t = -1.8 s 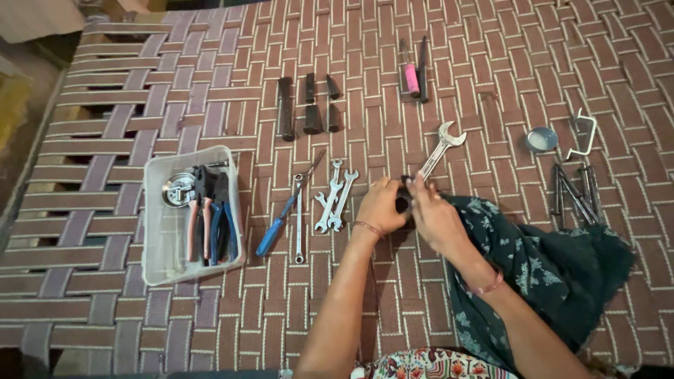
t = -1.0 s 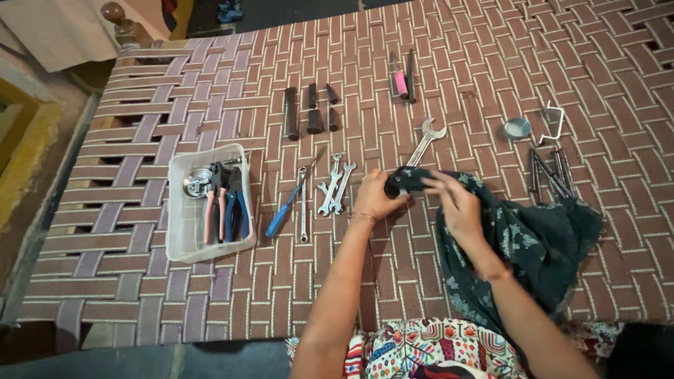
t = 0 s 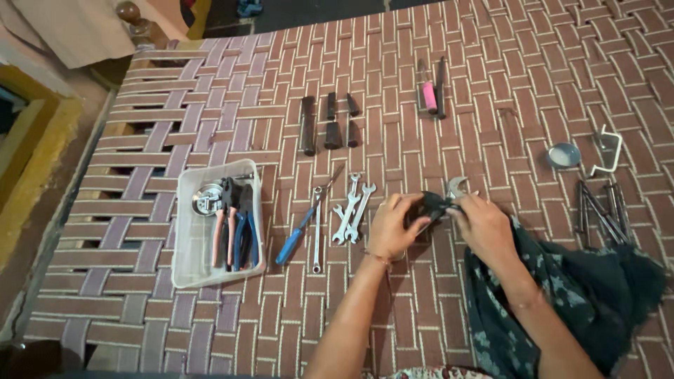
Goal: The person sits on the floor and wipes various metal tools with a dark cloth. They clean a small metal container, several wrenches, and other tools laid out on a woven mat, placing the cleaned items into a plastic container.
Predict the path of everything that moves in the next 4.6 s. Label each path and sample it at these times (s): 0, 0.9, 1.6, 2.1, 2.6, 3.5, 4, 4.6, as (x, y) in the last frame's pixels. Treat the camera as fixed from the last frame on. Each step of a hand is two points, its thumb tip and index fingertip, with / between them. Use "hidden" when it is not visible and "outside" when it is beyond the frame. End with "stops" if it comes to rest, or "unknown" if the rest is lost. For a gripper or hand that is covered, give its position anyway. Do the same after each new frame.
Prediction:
dark floral cloth: (563, 300) (556, 301) (547, 296) (549, 292) (546, 288) (543, 303) (542, 307) (540, 311)
left hand: (431, 220)/(421, 193) (422, 212)/(419, 209) (389, 206)/(395, 204) (360, 199)/(361, 195) (429, 217)/(436, 208) (379, 193)/(396, 199) (364, 191)/(394, 198) (360, 191)/(392, 197)
right hand: (451, 211)/(455, 203) (428, 220)/(439, 206) (469, 203)/(463, 204) (420, 253)/(420, 240) (426, 250)/(421, 241) (425, 234)/(422, 226) (414, 252)/(416, 248) (427, 231)/(426, 227)

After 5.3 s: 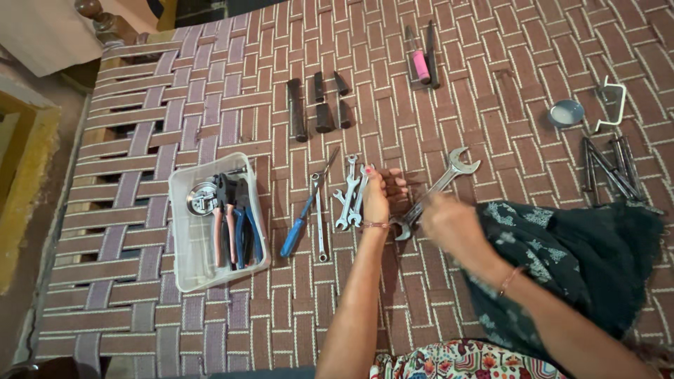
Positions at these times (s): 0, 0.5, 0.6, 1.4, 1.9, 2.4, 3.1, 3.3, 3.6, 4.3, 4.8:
left hand: (366, 169)/(397, 173) (368, 168)/(398, 172) (368, 170)/(397, 173) (372, 169)/(399, 175) (372, 167)/(403, 173) (365, 169)/(398, 173) (364, 169)/(398, 173) (359, 170)/(397, 172) (361, 167)/(398, 171) (341, 175)/(383, 170) (340, 177)/(380, 172)
right hand: (429, 219)/(431, 215) (418, 233)/(416, 221) (411, 236)/(408, 228) (443, 194)/(439, 178) (460, 168)/(455, 158) (455, 190)/(445, 181) (416, 234)/(416, 230) (447, 193)/(449, 191) (414, 230)/(414, 224) (458, 185)/(454, 179) (446, 183)/(449, 179)

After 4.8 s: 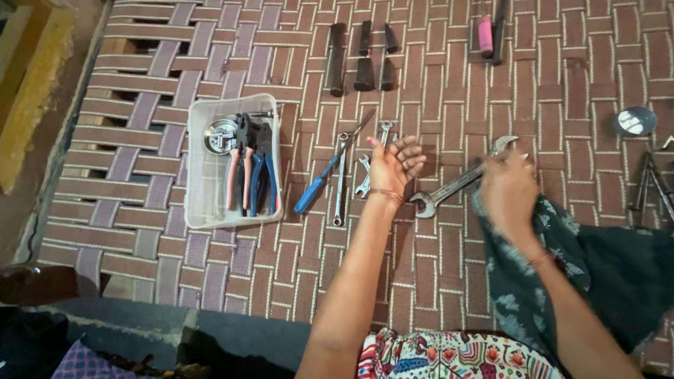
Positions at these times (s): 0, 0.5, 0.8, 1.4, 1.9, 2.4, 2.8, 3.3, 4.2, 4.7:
large silver open-end wrench: (463, 180) (466, 174) (465, 182) (476, 170) (463, 170) (464, 171) (464, 173) (459, 171) (454, 163) (450, 165)
dark floral cloth: (584, 282) (589, 281) (581, 280) (576, 270) (574, 272) (580, 276) (576, 274) (579, 271) (579, 266) (573, 271)
left hand: (368, 139)/(411, 142) (463, 199)/(442, 177) (457, 206)/(442, 191) (441, 183)/(431, 168) (441, 191)/(432, 161) (440, 192)/(432, 158) (443, 194)/(447, 175) (443, 187)/(443, 184) (429, 170)/(446, 165) (425, 173)/(440, 168)
right hand: (482, 166)/(487, 163) (508, 156)/(508, 149) (493, 162)/(494, 154) (458, 184)/(448, 174) (470, 180)/(456, 166) (495, 158)/(481, 151) (485, 153)/(487, 138) (472, 188)/(452, 171) (465, 187)/(451, 166) (475, 172)/(460, 154)

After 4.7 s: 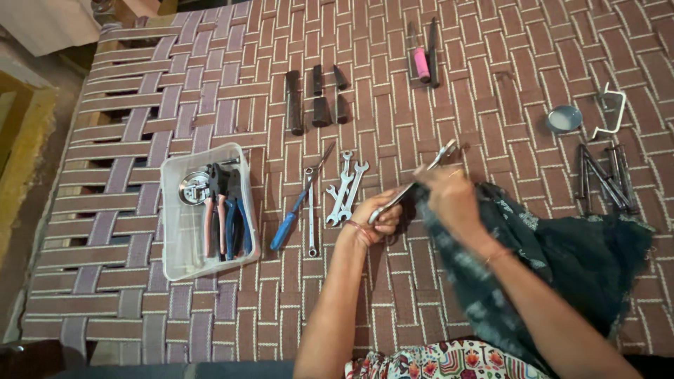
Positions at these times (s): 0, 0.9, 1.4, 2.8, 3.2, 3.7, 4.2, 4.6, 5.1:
large silver open-end wrench: (414, 183) (414, 183) (412, 183) (416, 185) (420, 180) (420, 181) (447, 176) (488, 205) (378, 155)
dark floral cloth: (539, 268) (540, 267) (546, 265) (540, 268) (543, 265) (540, 262) (539, 260) (546, 259) (510, 258)
left hand: (394, 194)/(406, 188) (393, 194)/(409, 183) (392, 197)/(407, 186) (396, 194)/(410, 186) (397, 198)/(411, 185) (398, 189)/(406, 196) (435, 198)/(432, 203) (466, 222)/(462, 222) (379, 177)/(382, 182)
right hand: (435, 187)/(418, 172) (431, 189)/(415, 174) (433, 178)/(420, 166) (408, 217)/(395, 207) (449, 191)/(440, 188) (438, 212)/(433, 210) (501, 197)/(486, 186) (468, 219)/(473, 193) (407, 235)/(395, 236)

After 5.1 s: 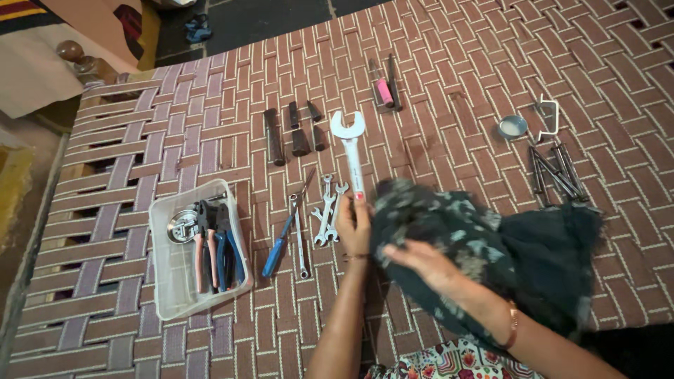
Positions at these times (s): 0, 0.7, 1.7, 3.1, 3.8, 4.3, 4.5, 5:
large silver open-end wrench: (356, 177) (418, 193) (439, 216) (428, 200) (415, 193) (427, 191) (445, 183) (457, 191)
dark floral cloth: (487, 258) (461, 233) (472, 249) (475, 256) (470, 255) (467, 255) (470, 246) (472, 250)
left hand: (359, 197)/(363, 202) (407, 216)/(405, 219) (429, 233)/(433, 245) (365, 204)/(407, 227) (358, 201)/(393, 235) (380, 211)/(389, 230) (382, 211)/(387, 224) (405, 218)/(399, 221)
right hand: (392, 248)/(381, 252) (451, 162)/(434, 156) (449, 167)/(431, 179) (427, 194)/(429, 200) (446, 187)/(425, 198) (433, 192)/(427, 200) (465, 169)/(457, 177) (472, 166)/(453, 168)

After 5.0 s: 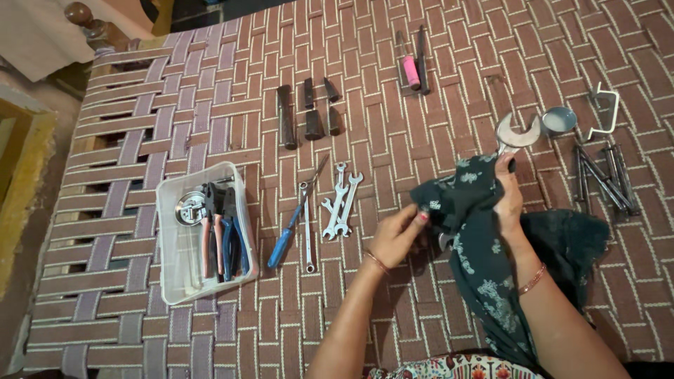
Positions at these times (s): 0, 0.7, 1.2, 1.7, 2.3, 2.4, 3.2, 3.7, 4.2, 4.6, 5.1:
large silver open-end wrench: (485, 184) (375, 221) (397, 204) (451, 208) (444, 205) (446, 203) (457, 203) (424, 188) (462, 197) stops
dark floral cloth: (497, 253) (496, 273) (504, 268) (513, 249) (515, 250) (514, 245) (511, 248) (537, 237) (513, 252) stops
left hand: (423, 215)/(417, 216) (342, 185)/(359, 181) (343, 190)/(353, 184) (408, 215)/(421, 215) (396, 202)/(411, 209) (397, 200)/(412, 209) (397, 201)/(412, 211) (366, 192)/(375, 205) (396, 197)/(421, 219) (394, 198)/(418, 229) (393, 198)/(409, 219)
right hand: (507, 158)/(484, 158) (393, 244)/(387, 242) (449, 186)/(449, 190) (547, 146)/(530, 147) (520, 153)/(513, 183) (531, 153)/(517, 177) (500, 167)/(486, 180) (518, 163)/(502, 166) (478, 186)/(501, 171) (482, 184)/(473, 178) (485, 176)/(480, 168)

